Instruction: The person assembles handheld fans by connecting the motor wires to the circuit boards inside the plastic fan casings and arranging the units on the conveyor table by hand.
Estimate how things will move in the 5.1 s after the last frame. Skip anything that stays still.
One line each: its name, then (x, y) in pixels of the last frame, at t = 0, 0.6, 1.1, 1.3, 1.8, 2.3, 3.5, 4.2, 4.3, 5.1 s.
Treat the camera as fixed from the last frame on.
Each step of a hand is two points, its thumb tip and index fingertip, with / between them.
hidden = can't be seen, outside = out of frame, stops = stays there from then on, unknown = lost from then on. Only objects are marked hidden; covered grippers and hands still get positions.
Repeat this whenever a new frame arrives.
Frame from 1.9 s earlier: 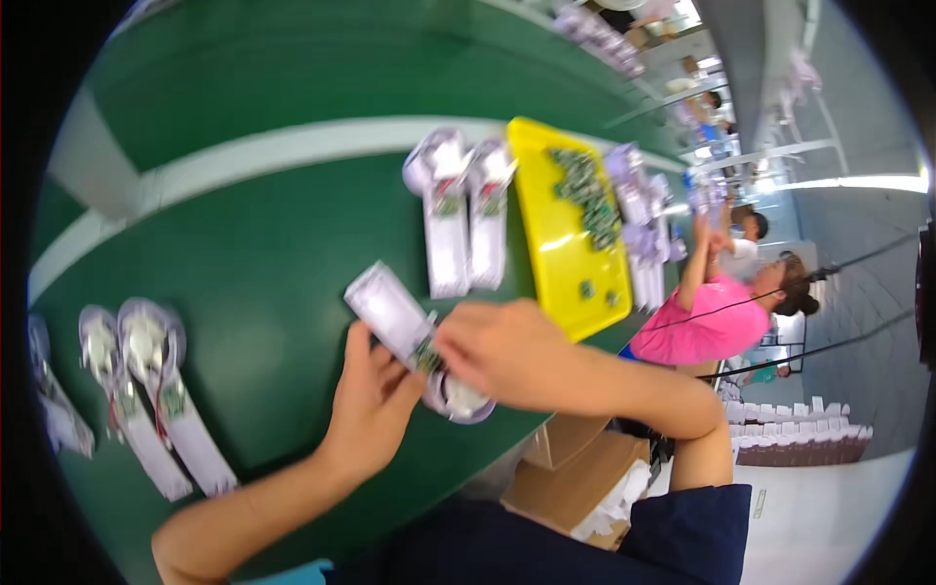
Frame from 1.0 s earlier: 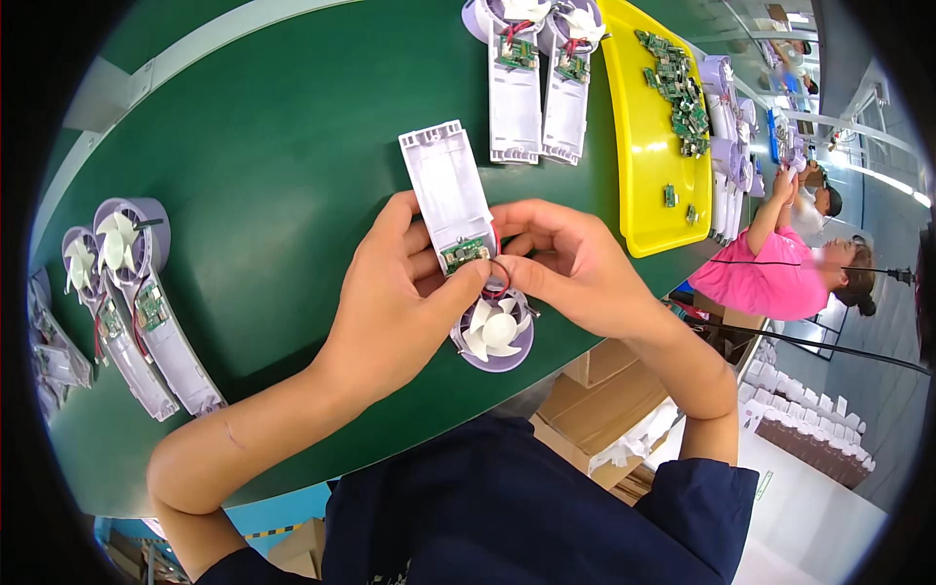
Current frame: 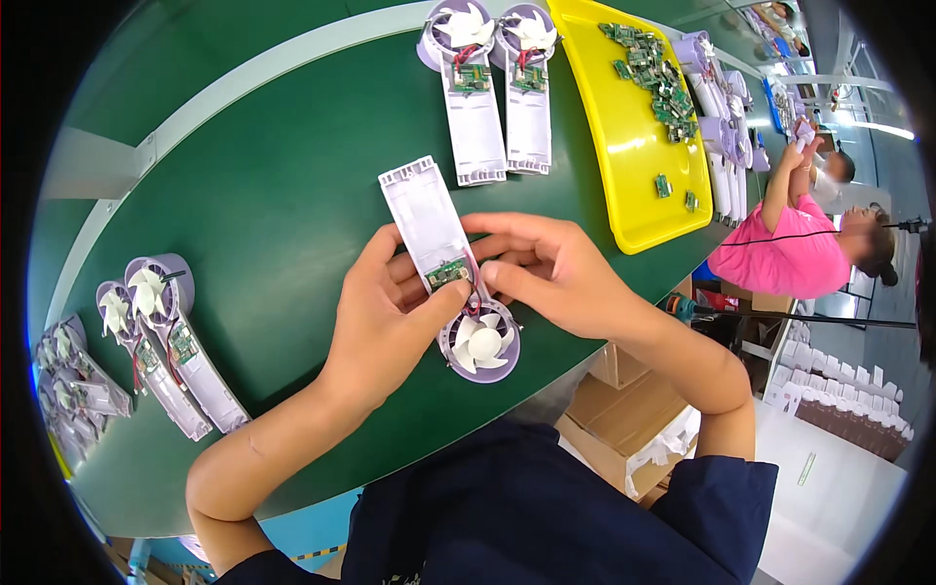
lavender handheld fan with open casing: (446, 269) (455, 266) (442, 271) (440, 264) (448, 270) (450, 270) (460, 278) (471, 276) (470, 277) (490, 270)
left hand: (460, 281)/(439, 234) (468, 278)/(446, 224) (466, 282)/(436, 228) (458, 275)/(396, 206) (457, 277)/(454, 262) (456, 268)/(454, 265) (461, 286)/(462, 272) (470, 293)/(440, 213) (468, 292)/(437, 212) (476, 288)/(457, 209)
right hand: (485, 270)/(458, 236) (488, 262)/(480, 236) (481, 279)/(459, 262) (476, 270)/(472, 239) (473, 288)/(470, 254) (475, 281)/(474, 263) (486, 284)/(486, 271) (517, 281)/(525, 274) (516, 280)/(525, 271) (524, 281)/(541, 264)

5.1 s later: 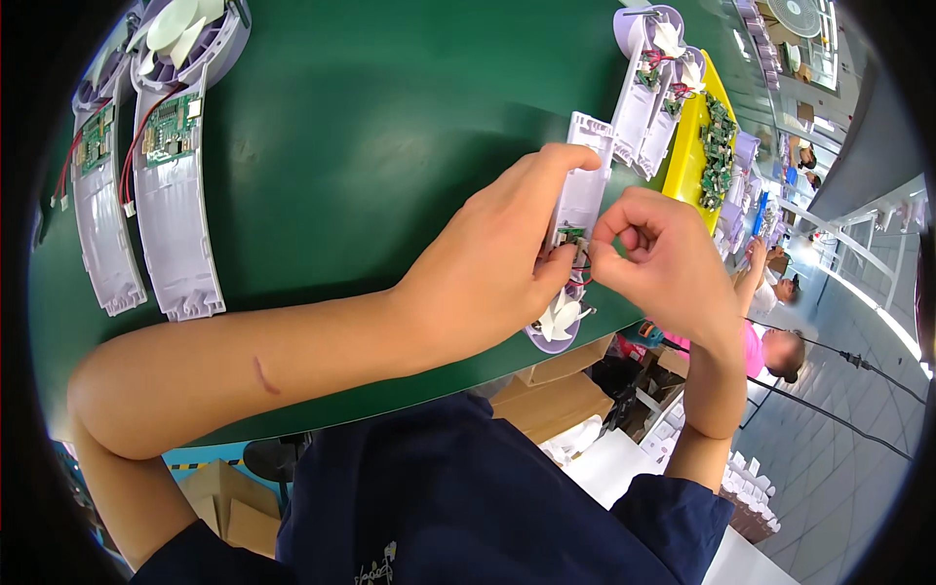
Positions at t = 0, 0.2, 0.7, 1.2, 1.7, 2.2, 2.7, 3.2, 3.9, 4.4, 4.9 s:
lavender handheld fan with open casing: (572, 234) (571, 236) (586, 236) (544, 230) (527, 225) (534, 220) (539, 227) (541, 227) (615, 68) (640, 80) (640, 80)
lavender handheld fan with open casing: (171, 139) (171, 139) (171, 139) (171, 139) (171, 139) (171, 139) (171, 139) (171, 139) (171, 139) (171, 139) (400, 128)
left hand: (555, 244)/(585, 166) (554, 248)/(586, 169) (555, 247)/(579, 164) (517, 226)/(526, 147) (497, 225)/(499, 141) (499, 205)/(501, 134) (456, 277)/(446, 178) (523, 227)/(597, 150) (591, 96)/(645, 28) (161, 139)/(138, 134) (381, 153)/(365, 137)
right hand: (594, 259)/(608, 250) (596, 258)/(610, 252) (600, 247)/(607, 240) (536, 241)/(549, 239) (515, 242)/(528, 240) (516, 233)/(531, 223) (529, 302)/(598, 228) (611, 188)/(646, 147) (579, 133)/(625, 95) (593, 155)/(620, 127) (589, 162)/(603, 137)

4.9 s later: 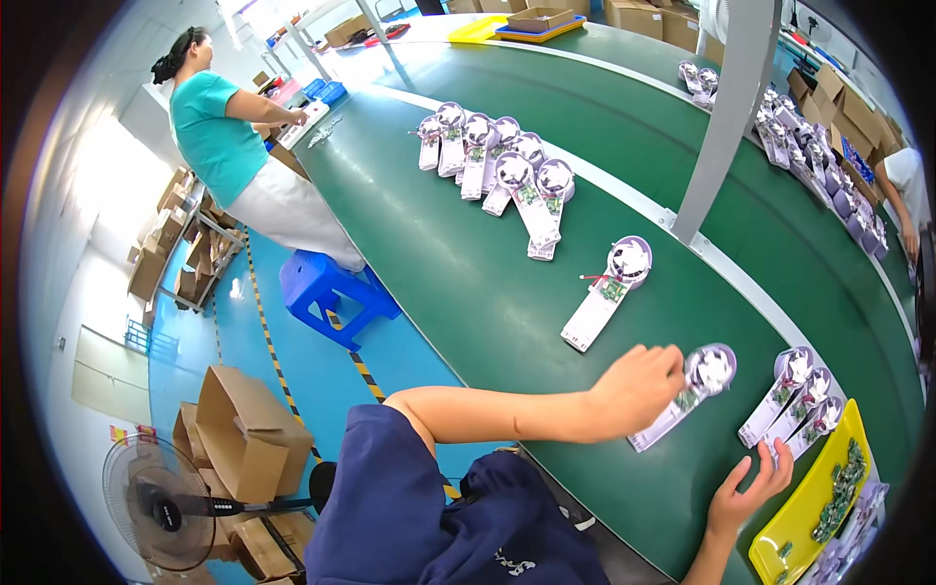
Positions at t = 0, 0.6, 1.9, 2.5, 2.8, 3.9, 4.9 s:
lavender handheld fan with open casing: (682, 396) (696, 430) (686, 446) (700, 447) (697, 440) (701, 436) (697, 460)
left hand: (673, 395)/(673, 384) (675, 412)/(687, 410) (682, 436)/(689, 429) (690, 439)/(703, 428) (698, 433)/(715, 410) (689, 423)/(702, 407) (676, 459)/(703, 441)
right hand: (751, 462)/(764, 446) (732, 549)/(791, 510) (811, 366)/(851, 280) (781, 421)/(808, 376) (708, 451)/(730, 429) (705, 446)/(715, 437) (704, 476)/(713, 465)

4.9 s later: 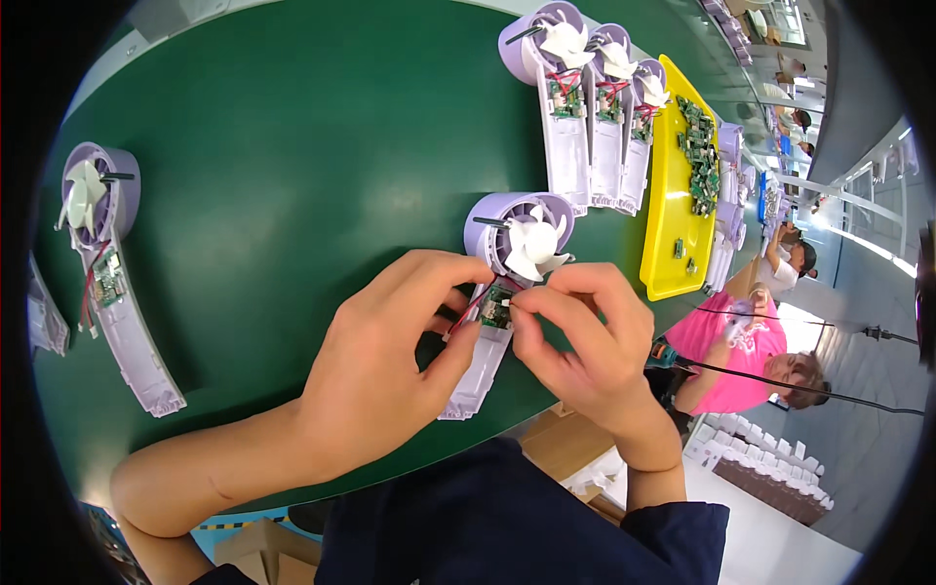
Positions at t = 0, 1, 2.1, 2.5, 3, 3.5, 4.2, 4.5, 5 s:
lavender handheld fan with open casing: (496, 306) (499, 306) (473, 306) (493, 320) (472, 321) (468, 323) (461, 331) (463, 313) (480, 282)
left hand: (464, 331)/(480, 275) (472, 329)/(487, 276) (436, 332)/(449, 283) (458, 320)/(481, 284) (462, 332)/(463, 291) (457, 331)/(463, 299) (440, 372)/(463, 207) (381, 335)/(444, 193) (470, 326)/(394, 195)
right hand: (525, 305)/(531, 298) (531, 317)/(529, 307) (480, 346)/(487, 319) (538, 318)/(544, 289) (492, 323)/(477, 269) (486, 327)/(479, 285) (467, 321)/(451, 292) (463, 296)/(451, 276) (501, 277)/(497, 254)

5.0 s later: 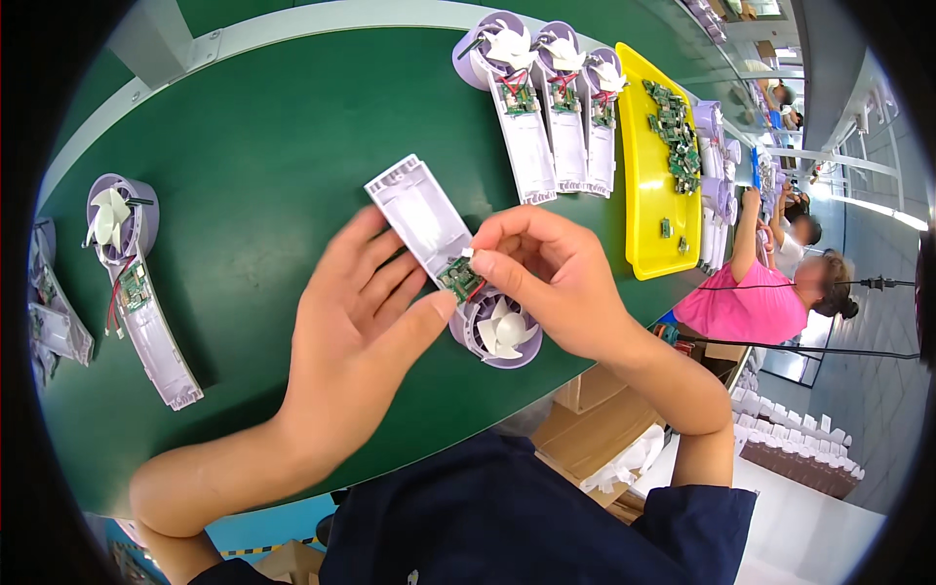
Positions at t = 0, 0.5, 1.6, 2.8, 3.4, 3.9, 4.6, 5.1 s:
lavender handheld fan with open casing: (458, 269) (468, 283) (496, 283) (496, 283) (442, 302) (448, 127) (446, 111) (446, 111)
lavender handheld fan with open casing: (136, 291) (136, 291) (136, 291) (136, 291) (136, 291) (136, 291) (214, 304) (476, 327)
left hand: (445, 304)/(376, 201) (472, 305)/(454, 235) (480, 314)/(468, 241) (475, 314)/(467, 248) (440, 331)/(401, 270) (505, 454)/(516, 432) (235, 323)/(165, 234) (426, 351)/(453, 234)
right hand: (478, 263)/(474, 244) (508, 281)/(500, 254) (557, 314)/(518, 286) (523, 289)/(512, 280) (489, 365)/(507, 269) (484, 82)/(418, 62) (356, 321)/(319, 289) (450, 311)/(460, 285)

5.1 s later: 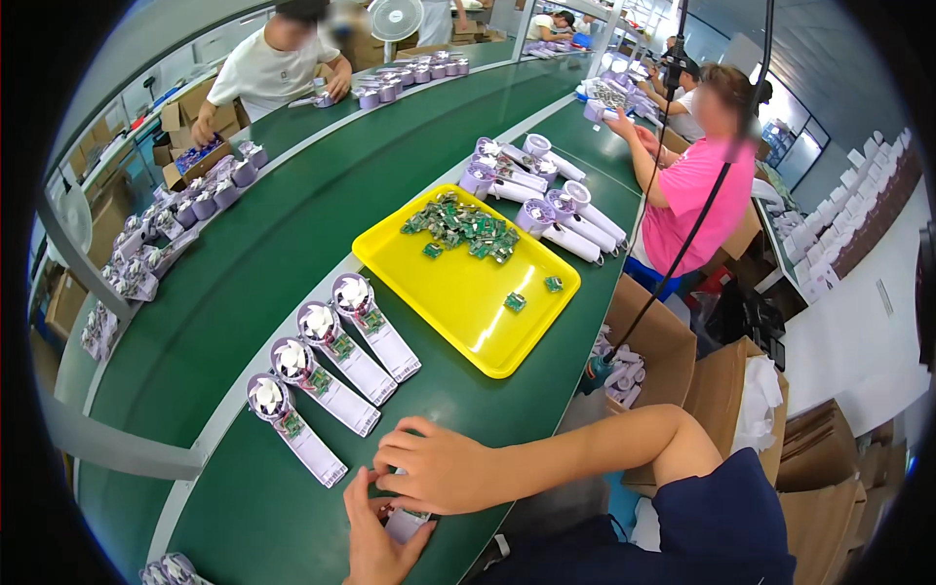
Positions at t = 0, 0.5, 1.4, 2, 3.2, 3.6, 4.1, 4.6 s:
lavender handheld fan with open casing: (412, 502) (421, 498) (424, 504) (440, 471) (417, 507) (405, 498) (398, 487) (388, 502)
left hand: (424, 524)/(361, 466) (400, 504)/(380, 488) (410, 499)/(394, 483) (419, 462)/(392, 442) (396, 505)/(376, 479) (387, 529)/(355, 486) (385, 512)/(339, 471) (397, 519)/(361, 486)
right hand: (397, 501)/(389, 486) (412, 500)/(402, 492) (421, 482)/(411, 478) (440, 438)/(432, 428) (399, 499)/(402, 492) (401, 486)/(401, 477) (410, 491)/(408, 485) (397, 509)/(394, 498)

